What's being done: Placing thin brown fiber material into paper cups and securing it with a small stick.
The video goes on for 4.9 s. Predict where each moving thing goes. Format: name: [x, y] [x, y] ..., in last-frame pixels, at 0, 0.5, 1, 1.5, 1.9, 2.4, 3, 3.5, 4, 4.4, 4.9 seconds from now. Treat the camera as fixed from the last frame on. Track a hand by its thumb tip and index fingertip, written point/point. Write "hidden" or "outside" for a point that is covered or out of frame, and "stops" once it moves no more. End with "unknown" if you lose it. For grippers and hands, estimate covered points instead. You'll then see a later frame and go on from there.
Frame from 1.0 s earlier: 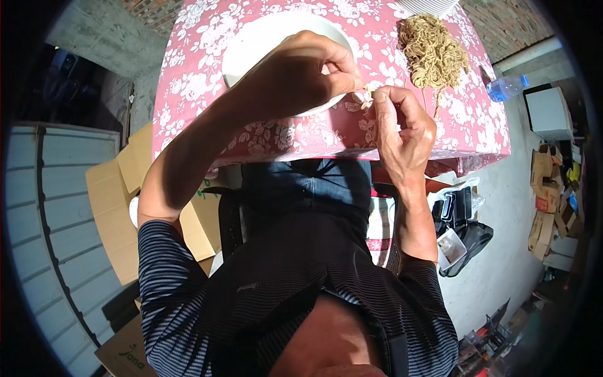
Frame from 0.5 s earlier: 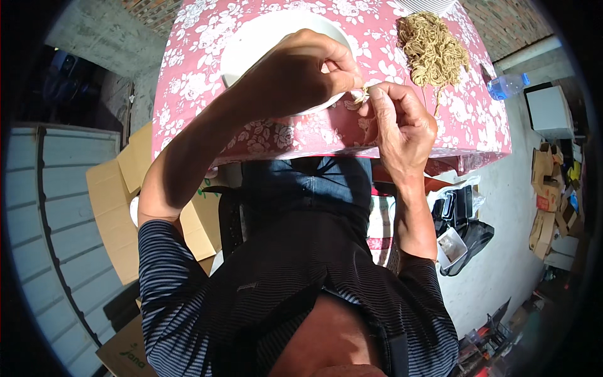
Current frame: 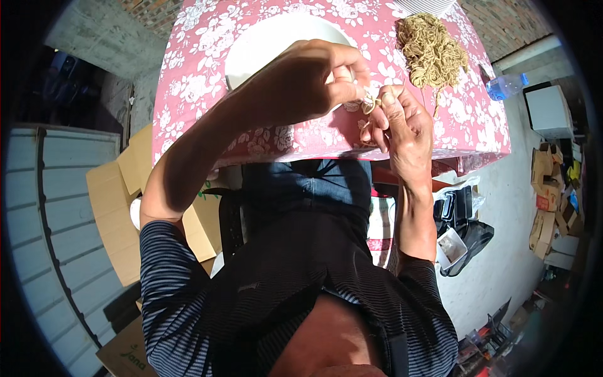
orange paper bucket with white interior: [290, 59] [287, 57] [360, 85] [417, 149] [345, 66] [308, 77] [319, 67] [249, 68] stops
length of brown twine: [370, 103] [368, 102] [454, 97] [445, 99] [457, 95] [445, 40] [427, 21] [330, 47] [359, 60] [337, 80] [307, 47]
left hand: [360, 94]/[356, 82] [356, 96]/[355, 85] [313, 90]/[311, 85] [427, 162]/[414, 92] [311, 66]/[360, 12] [284, 79]/[317, 62] [257, 55]/[265, 58] [315, 93]/[318, 57] [354, 65]/[334, 30] [345, 100]/[349, 81] [347, 112]/[343, 100]
right hand: [385, 91]/[374, 104] [383, 104]/[376, 115] [495, 105]/[484, 103] [496, 63]/[465, 60] [509, 64]/[493, 53] [532, 43]/[522, 33] [507, 45]/[503, 16] [447, 68]/[437, 18] [393, 99]/[373, 26] [390, 92]/[382, 65] [340, 125]/[333, 104]

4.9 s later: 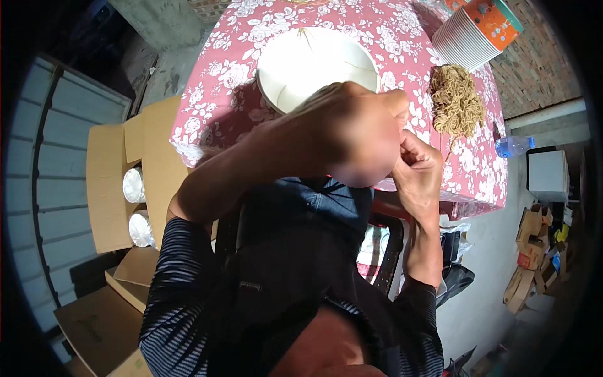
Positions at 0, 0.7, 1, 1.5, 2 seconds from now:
length of brown twine: [367, 74] [366, 70] [362, 54] [360, 53] [362, 60]
left hand: [389, 140]/[389, 129] [336, 125]/[336, 103] [321, 117]/[329, 90] [320, 116]/[333, 89] [324, 132]/[342, 96]
right hand: [375, 151]/[371, 130] [367, 142]/[363, 139] [355, 136]/[350, 138] [351, 123]/[349, 126] [351, 119]/[348, 120]

